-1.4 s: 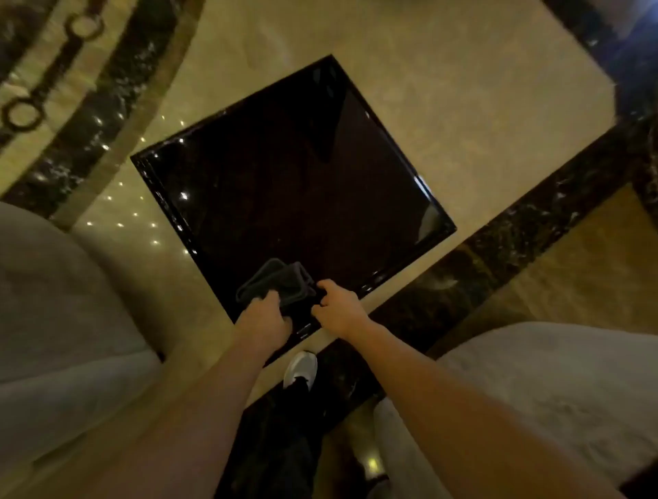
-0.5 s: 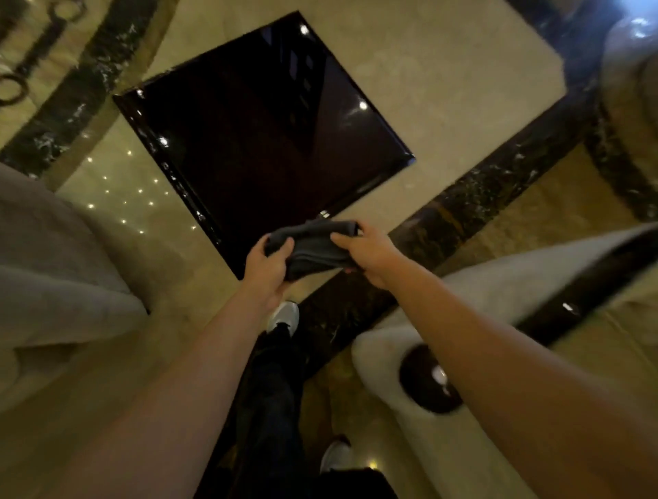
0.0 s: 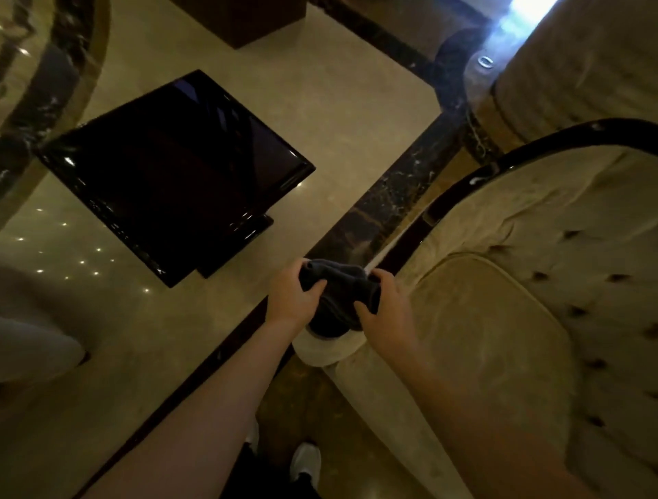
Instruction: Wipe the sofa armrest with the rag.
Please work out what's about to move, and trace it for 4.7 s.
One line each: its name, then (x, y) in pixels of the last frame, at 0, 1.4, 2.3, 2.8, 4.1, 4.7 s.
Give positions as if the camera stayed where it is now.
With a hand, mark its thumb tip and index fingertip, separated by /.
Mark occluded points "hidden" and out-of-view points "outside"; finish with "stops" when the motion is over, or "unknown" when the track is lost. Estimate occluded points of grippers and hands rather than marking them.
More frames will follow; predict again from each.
dark gray rag: (340, 289) (345, 303) (382, 279) (460, 189) outside outside
left hand: (325, 279)/(318, 265) (342, 311)/(316, 275) (374, 301)/(359, 268) (448, 207)/(452, 172) outside outside
right hand: (354, 302)/(371, 271) (307, 326)/(325, 281) (397, 303)/(376, 279) (443, 222)/(458, 192) outside outside

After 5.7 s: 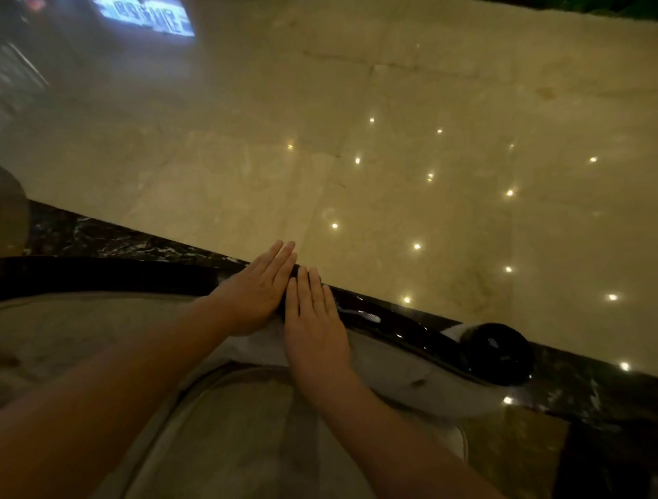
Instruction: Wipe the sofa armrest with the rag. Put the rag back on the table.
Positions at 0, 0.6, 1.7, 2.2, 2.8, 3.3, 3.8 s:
dark gray rag: (285, 303) (400, 347) (515, 371) (504, 332) (512, 485) hidden hidden
left hand: (279, 291)/(292, 250) (389, 326)/(408, 281) (515, 394)/(514, 336) (519, 349)/(508, 326) (506, 483)/(516, 458) unknown
right hand: (285, 315)/(296, 267) (384, 369)/(417, 309) (466, 423)/(533, 349) (485, 355)/(511, 314) (519, 497)/(506, 478) unknown

